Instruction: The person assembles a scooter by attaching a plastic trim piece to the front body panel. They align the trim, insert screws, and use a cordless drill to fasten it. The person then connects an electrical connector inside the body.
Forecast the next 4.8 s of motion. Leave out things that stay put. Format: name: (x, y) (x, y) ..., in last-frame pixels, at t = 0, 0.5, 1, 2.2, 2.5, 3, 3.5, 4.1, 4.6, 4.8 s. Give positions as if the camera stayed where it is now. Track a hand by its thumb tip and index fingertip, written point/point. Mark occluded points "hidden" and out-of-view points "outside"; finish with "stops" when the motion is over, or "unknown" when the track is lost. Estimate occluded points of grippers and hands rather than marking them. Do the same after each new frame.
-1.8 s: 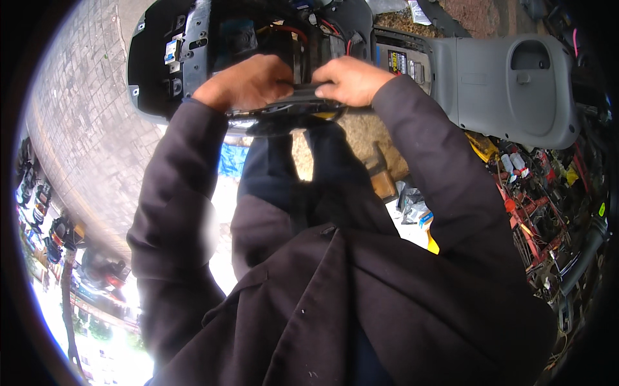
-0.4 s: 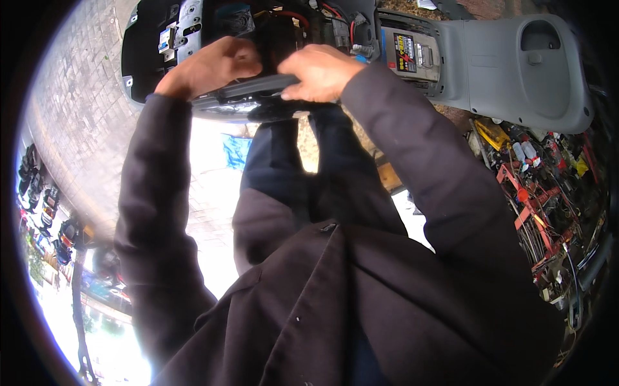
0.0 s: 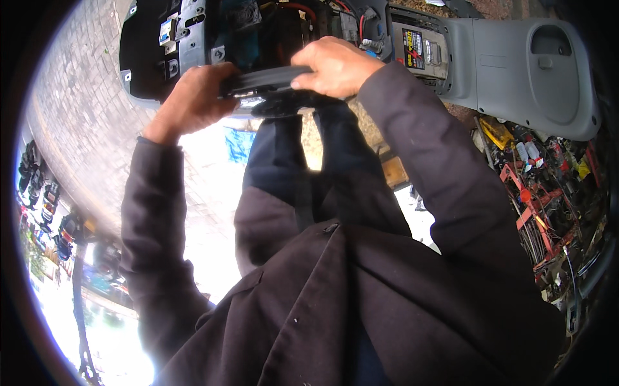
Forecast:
dark gray plastic trim piece: (271, 78) (269, 77) (268, 81) (255, 95) (251, 93) (252, 80) (252, 72) (249, 69) (245, 72) (244, 72)
left hand: (230, 102)/(234, 80) (223, 103)/(232, 70) (218, 104)/(221, 76) (225, 108)/(223, 89) (223, 108)/(221, 90) (223, 100)/(218, 77) (220, 89)/(216, 65) (215, 93)/(212, 68) (216, 93)/(212, 70) (221, 90)/(215, 68)
right hand: (296, 83)/(304, 75) (298, 82)/(304, 74) (299, 84)/(307, 77) (266, 94)/(263, 90) (258, 98)/(264, 87) (257, 92)/(259, 75) (261, 89)/(262, 71) (252, 86)/(252, 66) stops

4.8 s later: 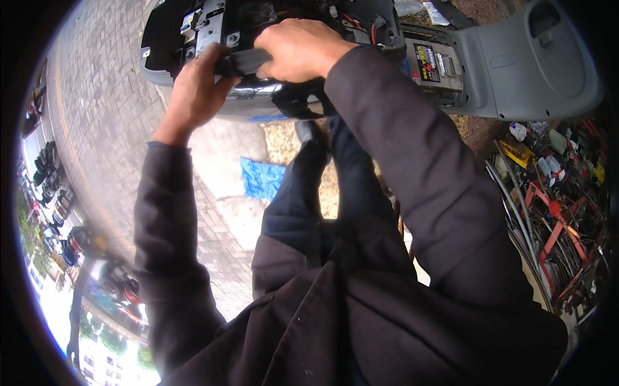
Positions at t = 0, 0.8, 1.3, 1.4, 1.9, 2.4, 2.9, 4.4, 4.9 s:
dark gray plastic trim piece: (258, 60) (255, 64) (246, 65) (246, 64) (246, 63) (250, 64) (250, 65) (322, 65) (358, 67)
left hand: (234, 79)/(229, 55) (234, 77)/(233, 62) (237, 76)/(230, 60) (236, 73)/(229, 57) (237, 74)/(235, 57) (236, 73)/(236, 64) (238, 71)/(239, 60) (272, 81)/(268, 59) (345, 73)/(344, 60)
right hand: (267, 71)/(268, 57) (264, 73)/(265, 58) (253, 71)/(256, 59) (254, 71)/(256, 59) (260, 72)/(254, 61) (258, 76)/(258, 64) (268, 73)/(258, 62) (382, 75)/(366, 59) (374, 74)/(362, 58)

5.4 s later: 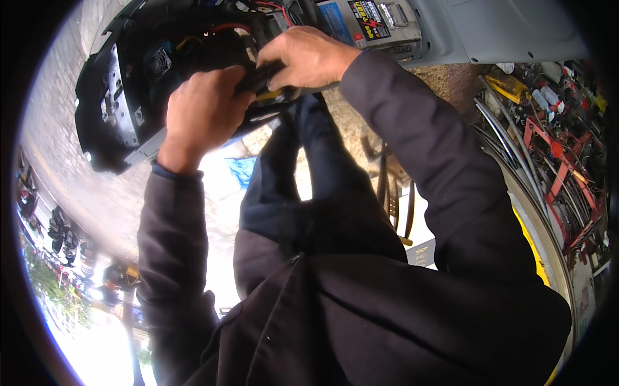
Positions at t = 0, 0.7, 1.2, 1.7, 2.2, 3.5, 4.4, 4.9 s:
dark gray plastic trim piece: (257, 79) (253, 84) (261, 88) (261, 98) (238, 124) (217, 132) (253, 103) (252, 89)
left hand: (244, 97)/(233, 90) (247, 102)/(241, 82) (251, 106)/(244, 89) (228, 116)/(254, 76) (252, 100)/(274, 94) (250, 116)/(280, 98) (245, 118)/(239, 102) (235, 110)/(231, 84)
right hand: (278, 84)/(264, 69) (277, 85)/(260, 70) (276, 94)/(265, 78) (302, 59)/(319, 38) (308, 58)/(325, 39) (254, 124)/(258, 90) (255, 106)/(248, 77) (262, 95)/(241, 64)

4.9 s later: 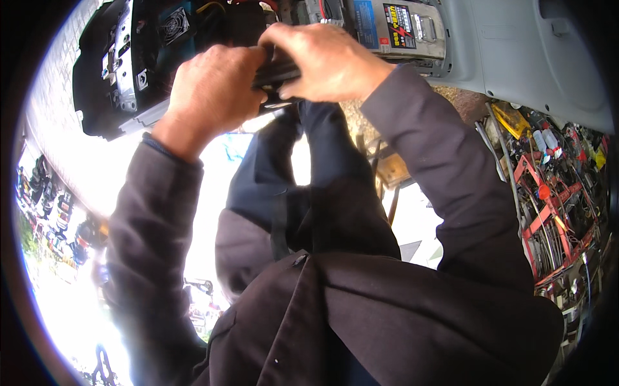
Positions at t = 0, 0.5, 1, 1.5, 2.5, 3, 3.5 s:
dark gray plastic trim piece: (274, 74) (196, 81) (164, 90) (165, 91) (230, 81) (229, 62) (294, 44)
left hand: (250, 93)/(251, 64) (148, 135)/(117, 115) (155, 104)/(147, 84) (159, 103)/(154, 87) (159, 118)/(156, 104) (159, 109)/(154, 91) (289, 58)/(275, 38)
right hand: (283, 83)/(268, 45) (253, 91)/(236, 53) (187, 105)/(183, 76) (181, 102)/(181, 79) (260, 164)/(261, 147) (345, 160)/(354, 152) (309, 64)/(342, 39)

